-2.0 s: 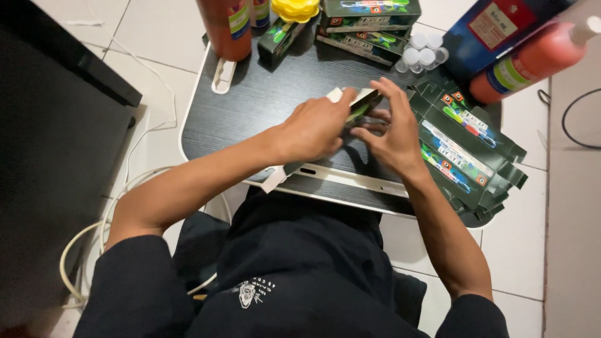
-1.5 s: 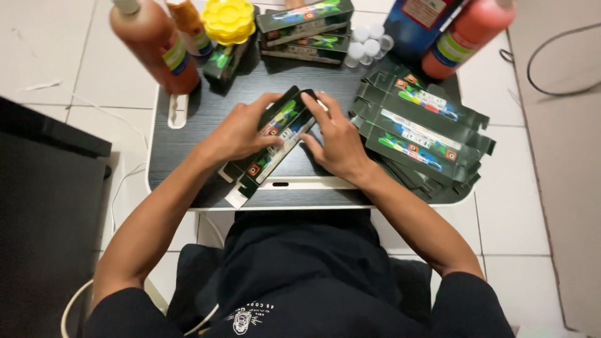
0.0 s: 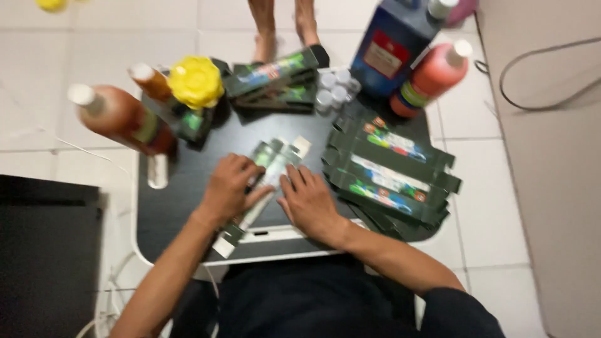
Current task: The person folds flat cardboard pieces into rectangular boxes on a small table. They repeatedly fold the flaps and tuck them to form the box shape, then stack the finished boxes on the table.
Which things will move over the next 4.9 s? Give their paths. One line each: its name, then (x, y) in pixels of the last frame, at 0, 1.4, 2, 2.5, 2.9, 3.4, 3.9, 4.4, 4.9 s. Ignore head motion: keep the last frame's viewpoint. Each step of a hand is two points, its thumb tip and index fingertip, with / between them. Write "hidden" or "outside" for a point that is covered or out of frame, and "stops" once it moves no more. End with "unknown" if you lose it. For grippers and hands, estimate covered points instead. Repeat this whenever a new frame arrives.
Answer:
dark green printed cardboard box blank: (261, 188) (253, 185) (253, 181) (247, 176) (250, 173) (257, 170) (253, 164) (257, 164) (257, 161)
left hand: (273, 187)/(262, 173) (266, 199)/(266, 192) (262, 200)/(273, 180) (255, 207)/(264, 189) (252, 221)/(252, 207) (257, 215)/(252, 212) (257, 165)/(267, 147) (248, 163)/(265, 149) (252, 159)/(266, 150)
right hand: (277, 198)/(281, 177) (269, 189)/(276, 166) (268, 188)/(279, 161) (258, 197)/(278, 158) (258, 188)/(279, 150) (261, 180)/(286, 143) (249, 199)/(258, 168) (260, 193)/(253, 179) (278, 154)/(281, 138)

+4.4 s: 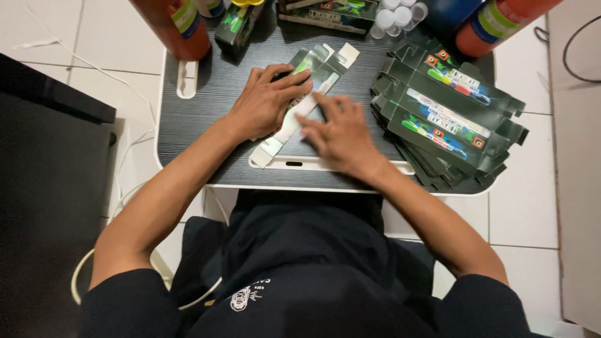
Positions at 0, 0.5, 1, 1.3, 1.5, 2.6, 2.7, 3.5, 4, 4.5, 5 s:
left hand: (290, 100)/(311, 86) (295, 95)/(311, 87) (301, 96)/(285, 48) (308, 90)/(297, 67) (316, 67)/(302, 61) (310, 108)/(310, 103) (310, 106)/(316, 87) (317, 107)/(305, 104) (314, 111)/(310, 93) (308, 106)/(311, 85) (308, 107)/(310, 88)
right hand: (302, 133)/(294, 118) (325, 93)/(332, 74) (323, 96)/(331, 74) (316, 101)/(320, 77) (308, 147)/(330, 80) (322, 111)/(325, 96) (319, 114)/(324, 94) (319, 102)/(323, 86) (316, 93)/(328, 67) (308, 137)/(314, 109) (289, 179)/(298, 154)

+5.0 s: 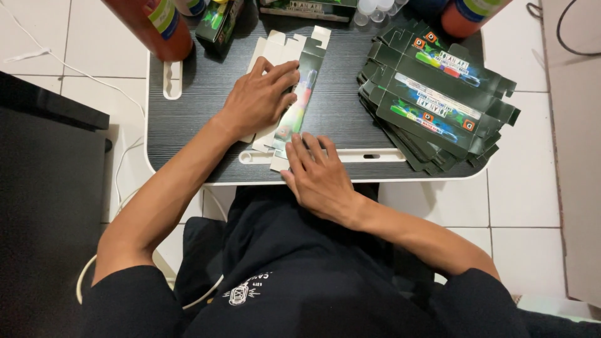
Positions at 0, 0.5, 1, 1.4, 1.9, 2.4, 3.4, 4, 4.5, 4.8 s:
dark green printed cardboard box blank: (286, 94) (287, 97) (287, 97) (288, 99) (279, 91) (283, 95) (292, 120) (293, 119) (288, 114) (288, 110)
left hand: (297, 97)/(298, 77) (296, 99)/(298, 79) (296, 100)/(297, 80) (300, 99)/(289, 75) (289, 79)/(291, 65) (290, 72)/(303, 60) (309, 82)/(308, 77) (305, 77)/(301, 77) (297, 70)/(296, 72) (299, 80)/(301, 61)
right hand: (281, 171)/(289, 144) (301, 104)/(308, 95) (307, 81)/(316, 70) (312, 89)/(318, 64) (306, 92)/(311, 65) (304, 83)/(311, 62) (310, 84)/(308, 83) (312, 77)/(309, 77) (309, 70)/(312, 74) (307, 70)/(311, 66)

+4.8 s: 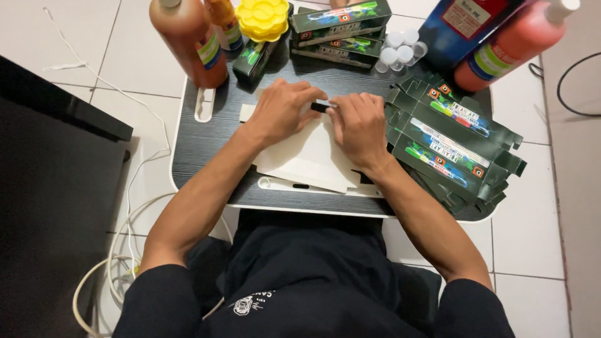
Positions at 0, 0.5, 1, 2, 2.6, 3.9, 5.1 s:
dark green printed cardboard box blank: (305, 141) (304, 138) (307, 136) (314, 124) (302, 116) (300, 122) (310, 117)
left hand: (318, 115)/(322, 99) (317, 93)/(320, 79) (321, 104)/(316, 96) (287, 97)/(292, 83) (301, 152)/(296, 141) (309, 135)/(305, 130) (312, 133)/(310, 130)
right hand: (327, 108)/(331, 105) (333, 108)/(337, 99) (331, 108)/(334, 106) (356, 96)/(362, 94) (342, 142)/(337, 138) (326, 132)/(326, 118) (320, 128)/(342, 108)

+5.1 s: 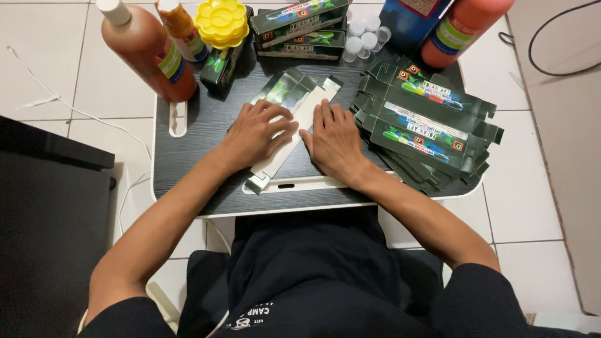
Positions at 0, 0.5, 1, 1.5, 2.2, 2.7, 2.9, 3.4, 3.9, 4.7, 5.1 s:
dark green printed cardboard box blank: (286, 120) (285, 124) (286, 123) (287, 124) (283, 124) (284, 124) (281, 123) (285, 124) (286, 125) (281, 127) (277, 128)
left hand: (291, 136)/(289, 133) (288, 132)/(293, 131) (287, 134)/(293, 132) (287, 134)/(294, 132) (280, 130)/(293, 131) (279, 129)/(292, 130) (277, 129)/(294, 129) (279, 132)/(291, 131) (279, 131)/(291, 133) (284, 137)/(282, 134) (284, 136)/(287, 132)
right hand: (299, 130)/(317, 106) (279, 161)/(291, 144) (299, 135)/(306, 125) (307, 121)/(320, 112) (273, 168)/(285, 147) (275, 178)/(276, 168) (288, 156)/(287, 148) (301, 128)/(308, 116) (304, 122)/(318, 111) (282, 151)/(296, 145) (255, 190)/(269, 180)

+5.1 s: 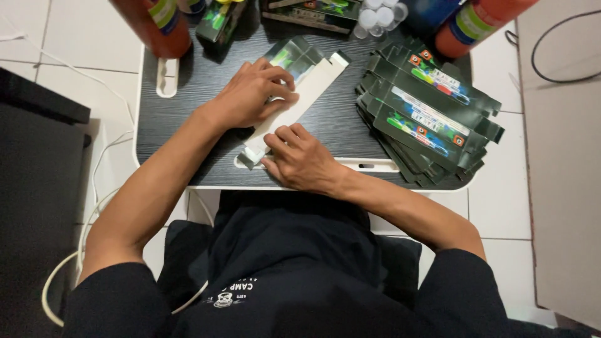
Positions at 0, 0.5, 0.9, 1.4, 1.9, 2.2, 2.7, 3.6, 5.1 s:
left hand: (291, 105)/(295, 102) (301, 109)/(291, 64) (295, 97)/(284, 91) (291, 101)/(281, 64) (290, 106)/(289, 77) (292, 115)/(292, 82) (289, 120)/(291, 83) (291, 115)/(293, 78) (287, 102)/(292, 82)
right hand: (258, 160)/(273, 151) (306, 95)/(305, 84) (322, 83)/(332, 53) (297, 108)/(299, 82) (295, 109)/(299, 85) (298, 102)/(313, 85) (294, 69)/(321, 77) (297, 108)/(317, 102) (284, 158)/(302, 137)

